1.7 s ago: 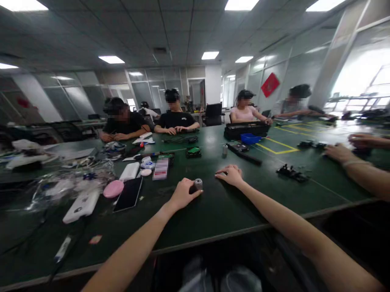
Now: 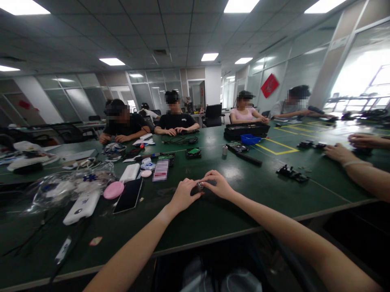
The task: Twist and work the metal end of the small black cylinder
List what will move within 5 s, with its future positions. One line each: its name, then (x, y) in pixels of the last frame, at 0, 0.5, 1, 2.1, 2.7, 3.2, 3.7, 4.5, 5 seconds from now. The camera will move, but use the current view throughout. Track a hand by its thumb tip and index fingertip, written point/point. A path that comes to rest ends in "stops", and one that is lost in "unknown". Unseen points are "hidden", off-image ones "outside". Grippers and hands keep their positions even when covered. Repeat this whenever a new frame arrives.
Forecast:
right hand: (202, 183)/(200, 182) (202, 183)/(201, 182) (205, 177)/(203, 178) (217, 174)/(216, 171) (203, 183)/(200, 184) (204, 184)/(201, 184) (205, 184)/(199, 186) (202, 185)/(201, 184) (209, 173)/(208, 174)

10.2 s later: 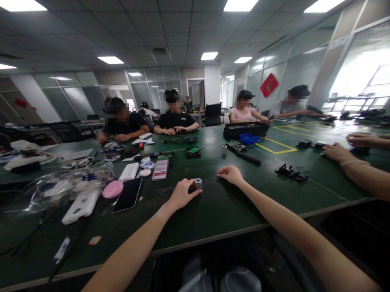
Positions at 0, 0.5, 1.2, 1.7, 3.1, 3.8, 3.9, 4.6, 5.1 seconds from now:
right hand: (218, 172)/(217, 170) (205, 179)/(202, 181) (199, 179)/(196, 180) (202, 178)/(197, 176) unknown

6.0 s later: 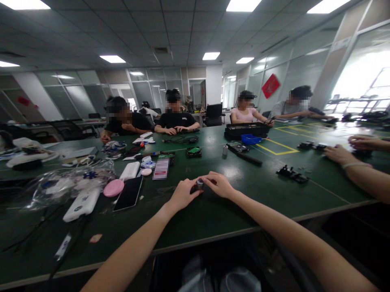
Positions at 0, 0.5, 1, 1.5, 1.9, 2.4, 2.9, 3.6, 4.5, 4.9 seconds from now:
right hand: (204, 180)/(199, 178) (204, 180)/(201, 179) (205, 180)/(202, 180) (205, 179)/(203, 180) (206, 178)/(208, 176) (206, 179)/(208, 178) (205, 178)/(208, 177) (204, 180)/(201, 181) (203, 181)/(202, 180) (211, 175)/(210, 172)

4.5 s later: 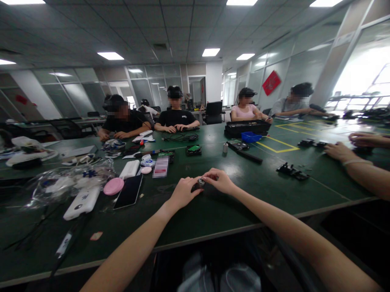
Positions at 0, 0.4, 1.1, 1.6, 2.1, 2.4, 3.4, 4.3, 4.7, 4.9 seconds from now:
right hand: (203, 178)/(202, 178) (211, 173)/(210, 170) (209, 180)/(206, 174) (200, 177)/(198, 172) (199, 182)/(197, 172) (200, 180)/(198, 176) (211, 177)/(211, 174) (200, 175)/(198, 175) (199, 175)/(198, 176) (203, 170)/(199, 175)

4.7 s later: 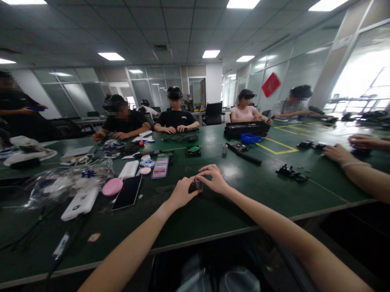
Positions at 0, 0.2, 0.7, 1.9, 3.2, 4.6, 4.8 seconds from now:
right hand: (198, 176)/(197, 177) (202, 171)/(198, 176) (198, 179)/(198, 177) (212, 175)/(212, 174) (200, 176)/(197, 176) (209, 171)/(208, 171) (213, 174)/(213, 173)

